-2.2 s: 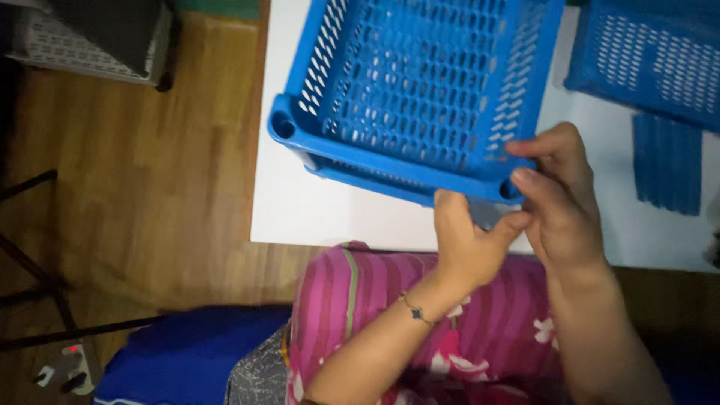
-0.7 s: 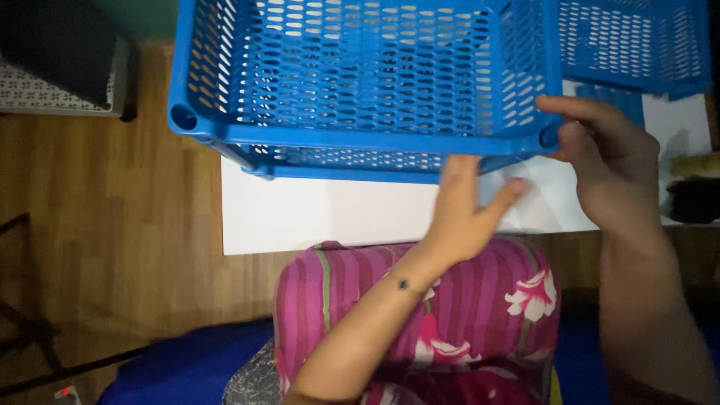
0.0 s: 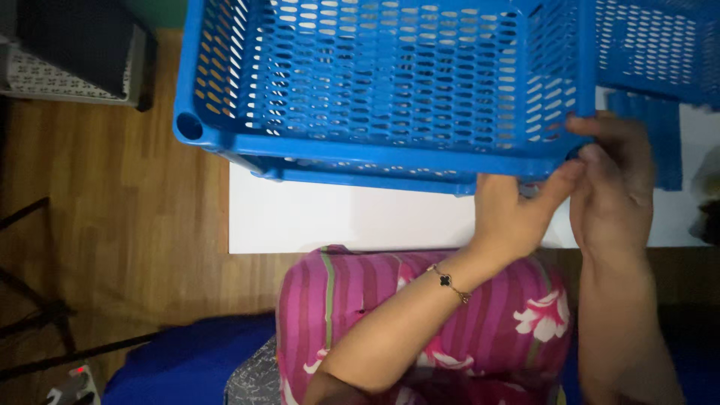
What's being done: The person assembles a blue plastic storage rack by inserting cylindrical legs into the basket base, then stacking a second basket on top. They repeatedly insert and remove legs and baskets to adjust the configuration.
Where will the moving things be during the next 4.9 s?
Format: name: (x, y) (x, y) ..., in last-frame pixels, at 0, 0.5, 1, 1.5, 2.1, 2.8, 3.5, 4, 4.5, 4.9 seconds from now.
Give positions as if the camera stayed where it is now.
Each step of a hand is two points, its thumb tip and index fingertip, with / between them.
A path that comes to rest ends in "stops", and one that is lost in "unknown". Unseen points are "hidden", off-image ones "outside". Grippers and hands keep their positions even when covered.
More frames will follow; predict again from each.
blue two-tier plastic basket rack: (388, 73) (391, 68) (390, 52) (387, 58) (394, 70) (362, 78) (366, 96) (375, 87) (343, 98) (342, 82)
left hand: (577, 166)/(558, 143) (583, 173)/(557, 148) (567, 161)/(557, 141) (541, 150)/(548, 145) (436, 190)/(408, 161) (186, 127)/(198, 99) (246, 183)/(222, 165) (185, 133)/(186, 121) (436, 247)/(384, 198) (320, 237)/(279, 176)
right hand: (589, 150)/(588, 132) (592, 153)/(584, 137) (588, 147)/(583, 130) (584, 149)/(582, 127) (588, 144)/(590, 119) (285, 169)/(271, 118) (344, 215)/(344, 184) (517, 175)/(533, 134) (428, 252)/(444, 213) (476, 161)/(500, 106)

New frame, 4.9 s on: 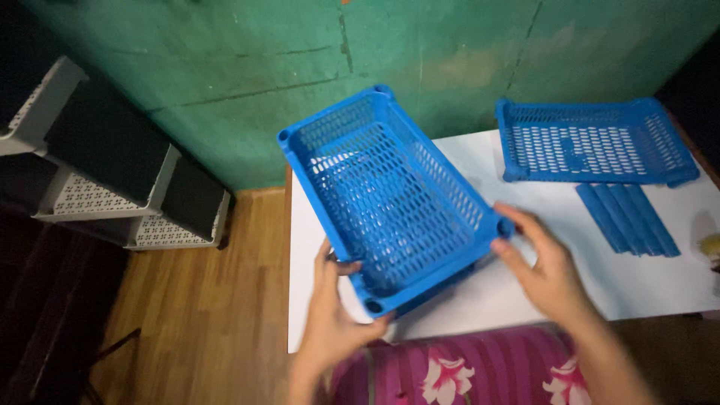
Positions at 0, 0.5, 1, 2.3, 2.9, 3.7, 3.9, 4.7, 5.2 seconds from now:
blue two-tier plastic basket rack: (391, 202) (373, 199) (373, 187) (416, 179) stops
blue cylindrical leg: (601, 218) (601, 218) (601, 218) (601, 218) (601, 218) (601, 218) (601, 218) (574, 279) (436, 291)
left hand: (387, 312)/(357, 268) (357, 318)/(303, 297) (316, 264)/(300, 248) (298, 113)/(312, 122) (285, 122)/(298, 117) (433, 269)/(458, 273) (443, 268)/(468, 275) (508, 287)/(525, 286) (450, 292)/(452, 273)
right hand: (494, 246)/(500, 208) (416, 339)/(419, 290) (503, 158)/(506, 141) (497, 76)/(482, 101) (508, 71)/(487, 96) (693, 252)/(657, 245) (657, 232)/(652, 224) (582, 291)/(556, 283) (567, 278)/(568, 258)

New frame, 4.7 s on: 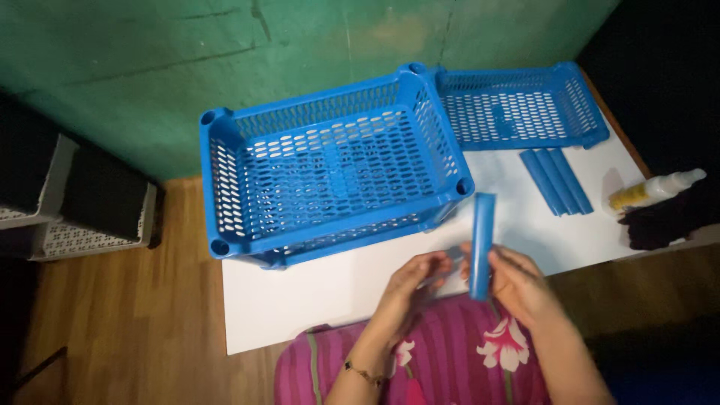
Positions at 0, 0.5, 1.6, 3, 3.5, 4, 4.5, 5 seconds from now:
blue cylindrical leg: (481, 245) (347, 273) (160, 78) (162, 68) stops
blue cylindrical leg: (541, 182) (541, 182) (541, 182) (541, 182) (526, 179) (494, 196) (478, 32) outside
left hand: (423, 261)/(442, 257) (357, 277)/(361, 258) (182, 88)/(171, 93) (380, 238)/(403, 232) (390, 245)/(414, 243) (412, 243)/(441, 237) (303, 216)/(319, 193) (309, 232)/(319, 207)
right hand: (494, 254)/(473, 249) (474, 245)/(474, 226) (432, 210)/(445, 172) (523, 196)/(535, 174) (525, 198)/(539, 187) (506, 210)/(497, 205) (462, 39)/(461, 27) (407, 14)/outside

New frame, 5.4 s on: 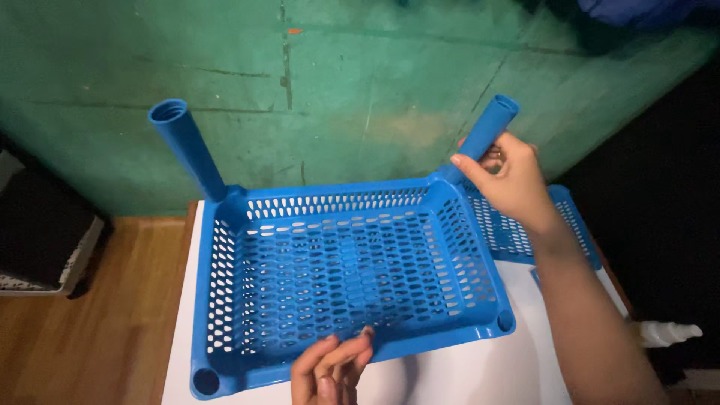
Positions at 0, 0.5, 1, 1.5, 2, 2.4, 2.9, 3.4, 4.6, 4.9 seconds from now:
blue cylindrical leg: (481, 137) (494, 153) stops
blue cylindrical leg: (554, 302) (554, 302) (554, 302) (549, 306) (519, 345) (529, 390) outside outside outside outside
left hand: (320, 377)/(329, 341) (323, 388)/(334, 345) (405, 401)/(440, 394) (405, 382)/(434, 389) (426, 391)/(452, 395) outside outside outside outside outside
right hand: (458, 159)/(463, 145) (466, 176)/(470, 164) (552, 310)/(567, 296) (549, 333)/(568, 314) (536, 369)/(524, 353) outside/(531, 397) outside outside/(434, 390) outside (486, 402)/(483, 377)

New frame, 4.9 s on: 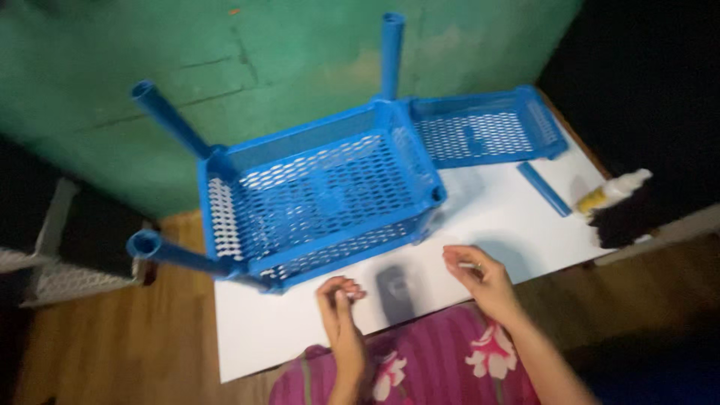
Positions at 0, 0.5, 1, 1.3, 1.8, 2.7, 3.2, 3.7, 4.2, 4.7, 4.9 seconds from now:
blue cylindrical leg: (544, 189) (541, 182) (509, 223) (541, 176) (498, 169) (470, 170) (451, 176) (451, 180) stops
left hand: (335, 292)/(340, 281) (380, 267)/(402, 264) (394, 266)/(413, 264) (397, 269)/(417, 268) (395, 272)/(414, 271) (394, 276)/(411, 274) (397, 279)/(413, 276) (390, 279)/(410, 275) (377, 278)/(405, 275) (384, 270)/(411, 265) (387, 268)/(413, 263)
right hand: (453, 267)/(450, 251) (528, 196)/(550, 175) (503, 229)/(515, 207) (533, 184)/(537, 159) (469, 182)/(493, 151) (446, 190)/(455, 162) (478, 131)/(454, 156) (485, 138)/(455, 142) (526, 151)/(521, 155) (490, 153)/(488, 157) (497, 146)/(492, 148)

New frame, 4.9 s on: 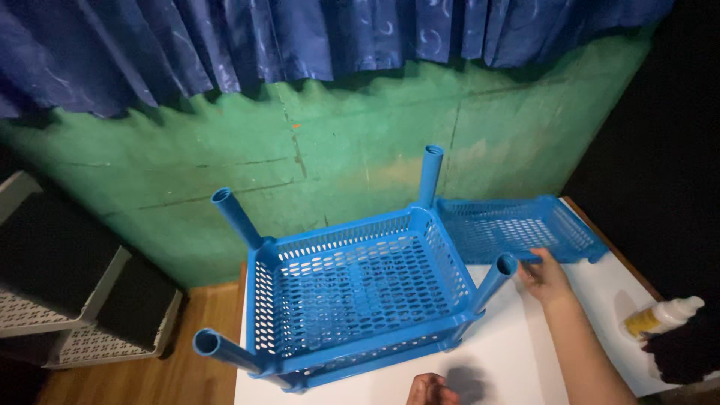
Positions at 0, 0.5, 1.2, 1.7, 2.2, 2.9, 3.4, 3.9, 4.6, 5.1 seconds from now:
blue plastic basket with capped corners: (515, 231) (575, 139) (331, 254) (336, 256) (339, 268) (339, 271) (359, 244) (371, 259) (372, 240) (377, 239)
left hand: (419, 364)/(446, 361) outside/(418, 398) (219, 384)/(149, 377) (228, 360)/(175, 336) (243, 351)/(157, 342) (277, 348)/(198, 335) (258, 335)/(197, 318) (513, 329)/(477, 282) (546, 310)/(534, 302) (510, 311)/(525, 289)
right hand: (532, 244)/(527, 246) (610, 179)/(591, 163) (398, 271)/(389, 250) (393, 265)/(386, 242) (392, 278)/(377, 262) (408, 288)/(387, 277) (492, 333)/(483, 302) (541, 262)/(538, 228) (541, 281)/(543, 264) (554, 285)/(541, 268)

